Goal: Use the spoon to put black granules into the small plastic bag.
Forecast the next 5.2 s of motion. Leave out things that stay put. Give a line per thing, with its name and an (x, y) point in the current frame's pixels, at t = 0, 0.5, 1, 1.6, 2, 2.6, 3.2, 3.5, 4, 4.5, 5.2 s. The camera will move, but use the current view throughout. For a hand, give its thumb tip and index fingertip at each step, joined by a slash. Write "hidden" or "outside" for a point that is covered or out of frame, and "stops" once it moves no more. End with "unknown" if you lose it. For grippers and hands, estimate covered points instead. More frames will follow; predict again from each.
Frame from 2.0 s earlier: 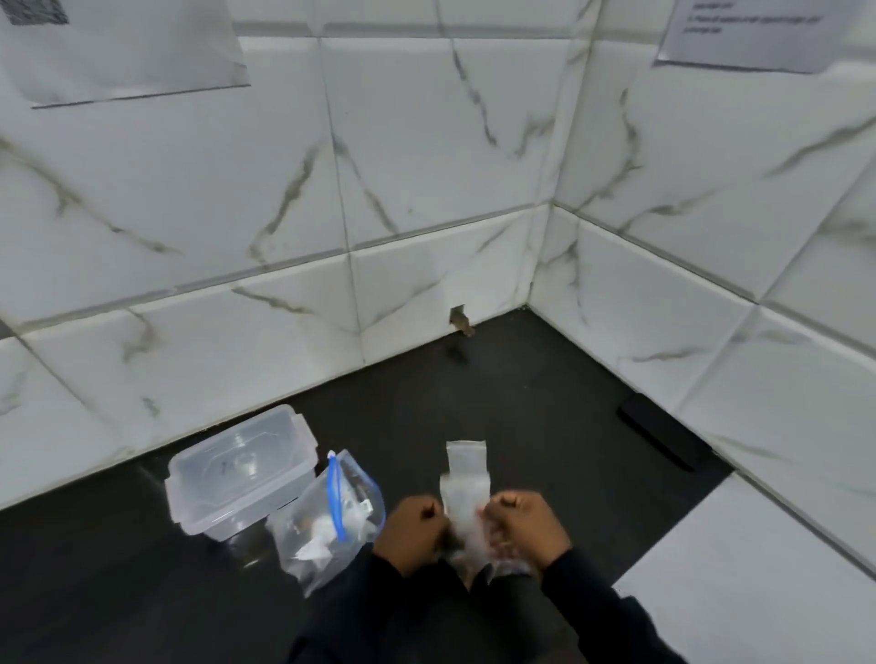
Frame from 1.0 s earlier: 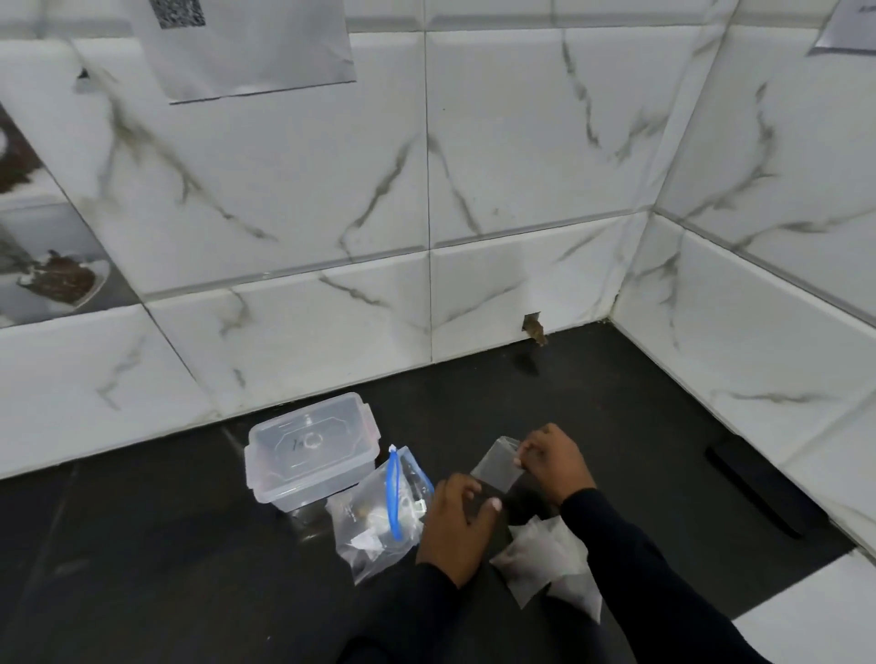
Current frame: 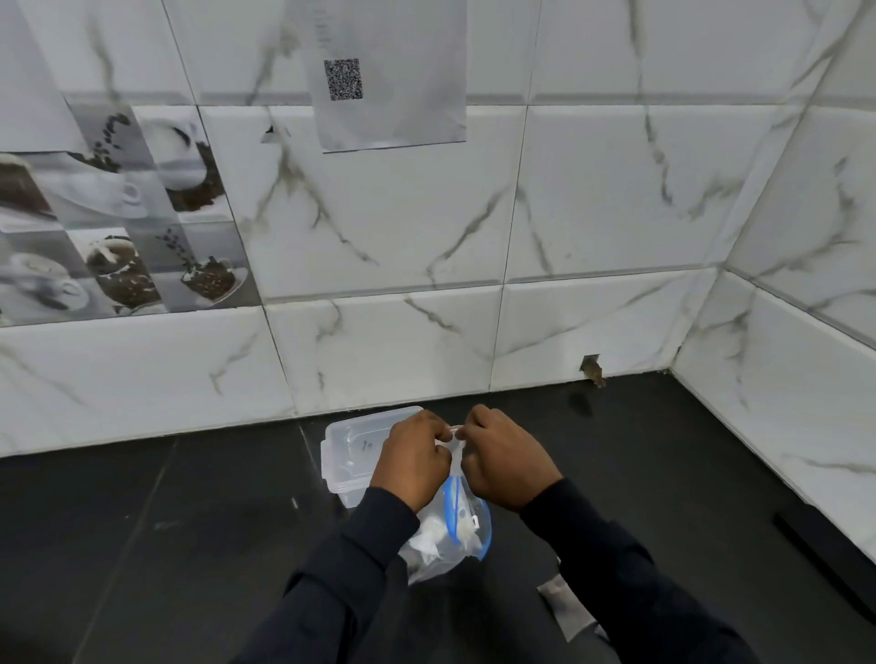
small clear plastic bag: (456, 455) (367, 556) (423, 603) (397, 561) (390, 531) (371, 506) (418, 581) (408, 558) (399, 523) (400, 566) (422, 586)
clear zip bag with blue seal: (448, 531) (448, 531) (418, 528) (395, 510) (404, 496) (393, 498) (409, 490) (428, 487) (412, 488) (411, 497) (402, 502)
small white plastic spoon: hidden hidden (421, 537) (406, 501) (418, 497) (427, 484) (436, 472) (438, 479) (443, 491) (447, 503) hidden
left hand: (432, 446)/(449, 437) (354, 541)/(359, 539) (392, 606)/(409, 598) (374, 552)/(387, 537) (371, 528)/(388, 506) (340, 516)/(358, 494) (389, 574)/(411, 559) (376, 553)/(397, 537) (370, 531)/(395, 508) (383, 563)/(399, 546) (404, 564)/(418, 567)
right hand: (471, 449)/(460, 441) (503, 478)/(493, 480) (443, 536)/(445, 531) (417, 526)/(422, 505) (438, 507)/(434, 497) (454, 509)/(446, 510) (453, 490)/(452, 495) (462, 519)/(464, 522) (470, 539)/(459, 541) (478, 511)/(485, 518) (459, 514)/(460, 507)

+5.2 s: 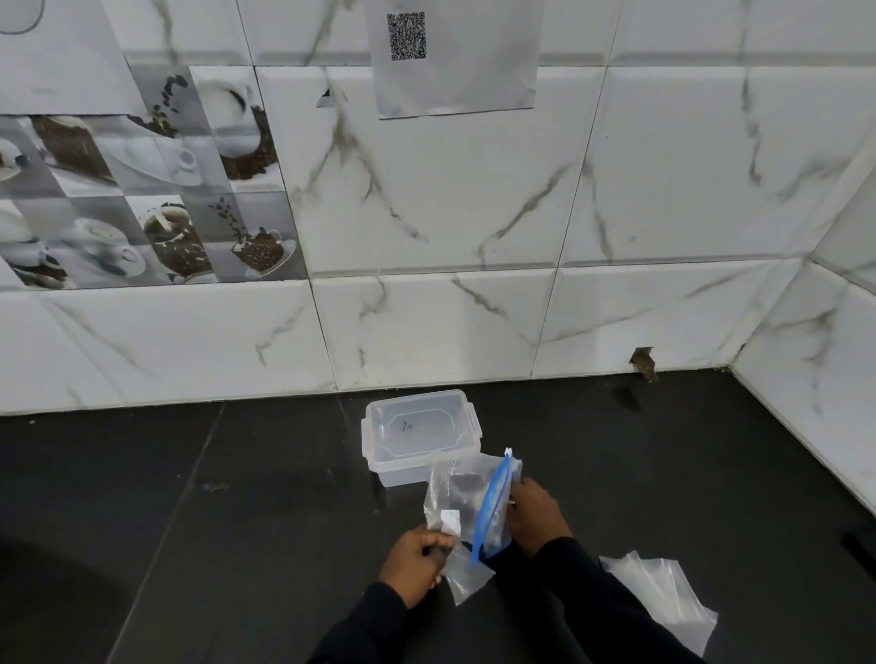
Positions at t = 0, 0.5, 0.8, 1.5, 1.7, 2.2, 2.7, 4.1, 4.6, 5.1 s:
small clear plastic bag: (464, 575) (450, 552) (435, 546) (477, 508) (486, 504) (475, 508) (385, 557) (439, 594) (426, 576) (429, 541)
clear zip bag with blue seal: (471, 504) (471, 483) (472, 524) (472, 524) (472, 524) (472, 524) (472, 524) (413, 515) (432, 515) (453, 503)
small white plastic spoon: hidden hidden hidden (507, 440) (488, 461) (478, 477) (522, 498) (447, 491) (477, 497) (479, 504)
left hand: (443, 549)/(457, 553) (432, 530)/(449, 537) (420, 551)/(434, 547) (458, 501)/(473, 482) (462, 490)/(474, 479) (461, 496)/(468, 490) (368, 532)/(381, 524) (418, 559)/(408, 489) (407, 541)/(422, 509) (406, 525)/(416, 479)
right hand: (501, 504)/(501, 497) (514, 511)/(510, 518) (510, 491)/(516, 501) (529, 437)/(531, 450) (502, 466)/(506, 471) (493, 501)/(493, 502) (538, 504)/(532, 506) (450, 492)/(444, 487) (472, 505)/(472, 506) (490, 514)/(495, 527)

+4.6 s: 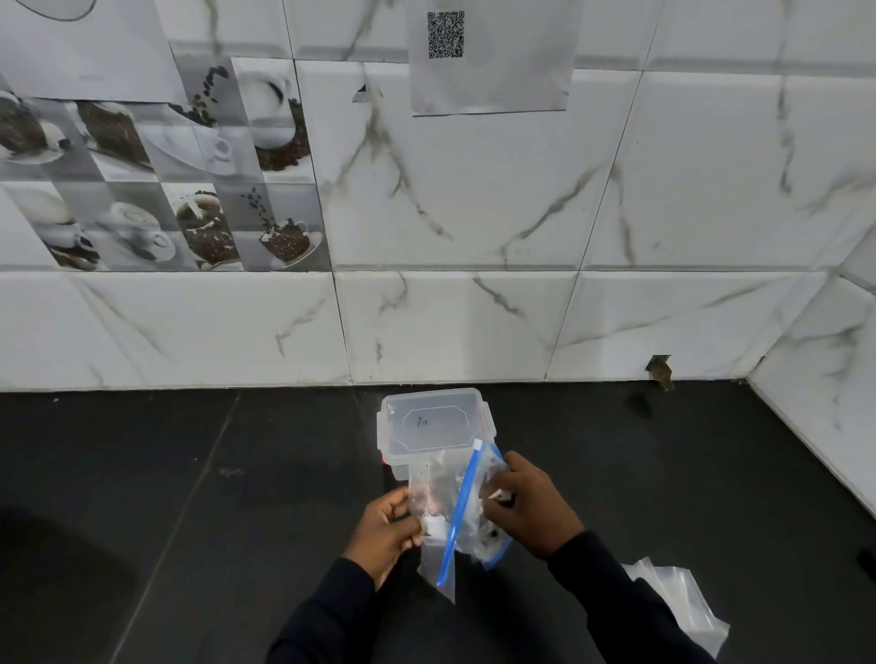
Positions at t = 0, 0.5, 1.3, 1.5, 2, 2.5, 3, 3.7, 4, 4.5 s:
small clear plastic bag: (438, 570) (444, 535) (436, 560) (441, 567) (454, 573) (473, 551) (456, 563) (445, 572) (451, 574) (486, 488)
clear zip bag with blue seal: (458, 505) (481, 494) (489, 482) (500, 486) (491, 470) (510, 493) (519, 496) (508, 505) stops
small white plastic spoon: (493, 494) (494, 501) (495, 512) (501, 508) (504, 477) hidden hidden (521, 521) (554, 529) (516, 419)
left hand: (421, 534)/(436, 504) (422, 517)/(432, 473) (413, 537)/(431, 506) (418, 542)/(438, 512) (427, 553)/(448, 520) (451, 513)/(474, 472) (436, 530)/(459, 490) (427, 551)/(449, 516) (429, 564)/(441, 555) (467, 467)/(486, 457)
right hand: (488, 502)/(487, 503) (503, 512)/(509, 525) (501, 509)/(505, 516) (509, 504)/(512, 510) (508, 469)/(516, 480) (505, 524)/(493, 521) (515, 516)/(512, 514) (542, 520)/(545, 522) (572, 527)/(572, 533) (541, 422)/(541, 423)

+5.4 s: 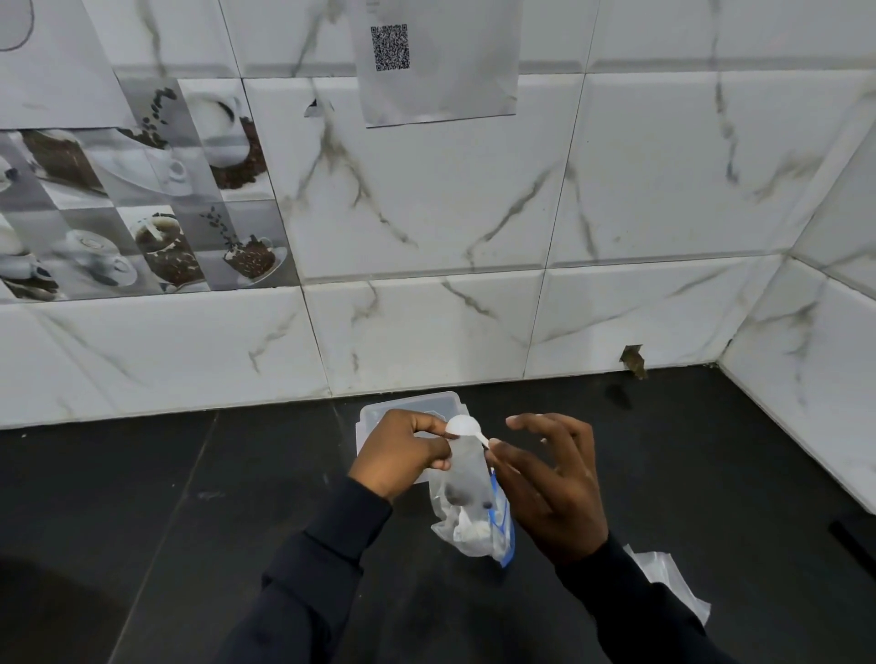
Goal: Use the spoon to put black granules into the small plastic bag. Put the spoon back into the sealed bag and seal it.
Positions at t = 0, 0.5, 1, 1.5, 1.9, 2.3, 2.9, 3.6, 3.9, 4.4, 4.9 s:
small clear plastic bag: (465, 472) (463, 564) (445, 580) (422, 593) (427, 512) (461, 427) (621, 524) hidden hidden hidden hidden
clear zip bag with blue seal: (474, 519) (474, 519) (474, 519) (478, 530) (505, 516) (505, 516) (505, 516) (505, 516) (505, 516) (497, 504) (432, 516)
small white plastic spoon: (471, 431) (524, 521) (472, 507) (504, 491) hidden hidden hidden hidden hidden hidden hidden
left hand: (441, 451)/(457, 440) (438, 542)/(450, 538) (417, 560)/(430, 553) (402, 567)/(416, 551) (401, 489)/(401, 481) (450, 380)/(442, 375) (600, 507)/(598, 531) (640, 580)/(623, 555) (513, 479)/(488, 473) (450, 539)/(454, 540) (381, 488)/(402, 509)
right hand: (494, 453)/(498, 445) (535, 515)/(528, 524) (487, 512)/(488, 511) (496, 508)/(488, 508) (499, 463)/(497, 447) (475, 404)/(474, 406) (656, 514)/(650, 532) (668, 581)/(679, 597) (589, 509)/(599, 515) (545, 523)/(533, 496) (480, 484)/(480, 489)

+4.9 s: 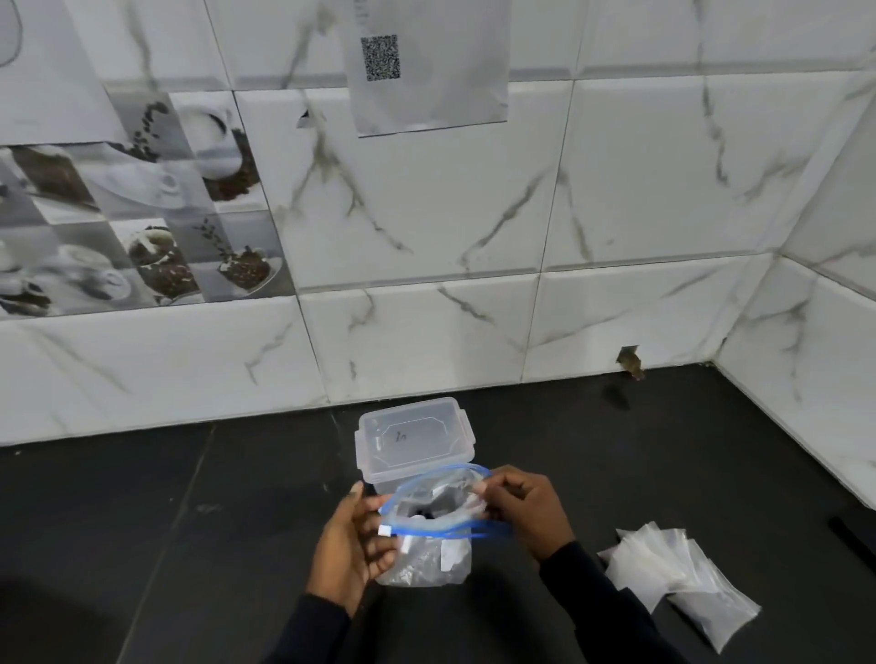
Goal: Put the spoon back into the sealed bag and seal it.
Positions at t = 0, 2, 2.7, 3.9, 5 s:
clear zip bag with blue seal: (433, 526) (456, 528) (444, 537) (439, 529) (429, 538)
small white plastic spoon: hidden hidden (534, 434) (514, 447) (514, 447)
left hand: (380, 498)/(402, 519) (436, 541)/(459, 491) (412, 551)/(427, 507) (407, 533)/(423, 507) (386, 514)/(391, 513)
right hand: (479, 491)/(480, 496) (443, 530)/(436, 528) (555, 440)/(552, 433) (471, 527)/(478, 525) (468, 474)/(473, 466)

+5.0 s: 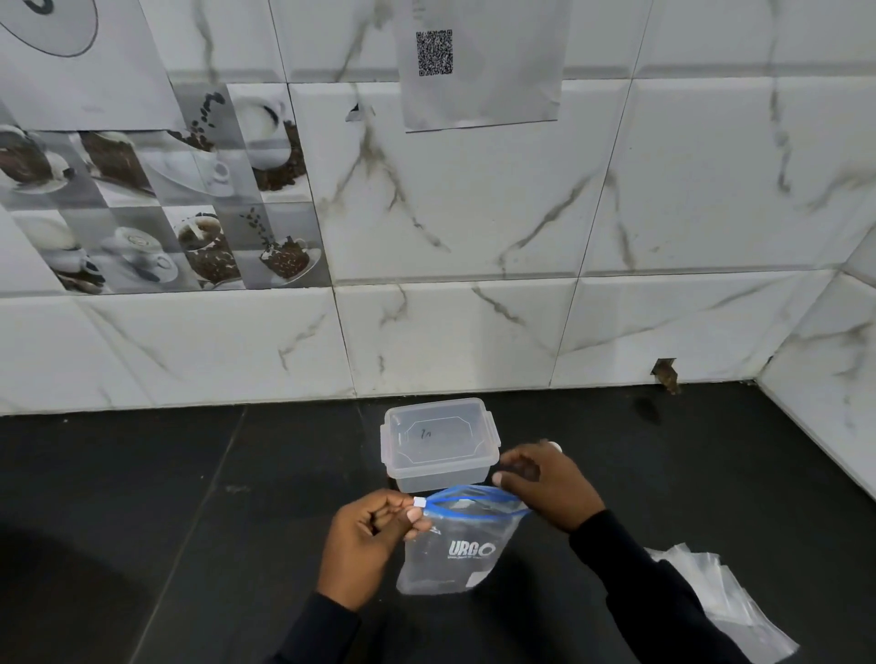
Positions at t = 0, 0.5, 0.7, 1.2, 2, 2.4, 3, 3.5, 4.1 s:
clear zip bag with blue seal: (457, 539) (453, 544) (442, 523) (445, 528) (454, 510) (444, 490) (454, 500) (452, 512) (454, 578)
left hand: (414, 511)/(419, 511) (423, 498)/(423, 514) (403, 499)/(412, 509) (379, 470)/(380, 483) (422, 506)/(377, 444) (428, 506)/(425, 469) (414, 502)/(413, 469) (406, 484)/(402, 497) (416, 546)/(408, 558)
right hand: (497, 478)/(502, 471) (426, 493)/(426, 496) (454, 511)/(447, 494) (513, 480)/(515, 480) (494, 465)/(497, 430) (485, 474)/(505, 422) (492, 486)/(487, 441) (506, 466)/(500, 480) (494, 533)/(494, 527)

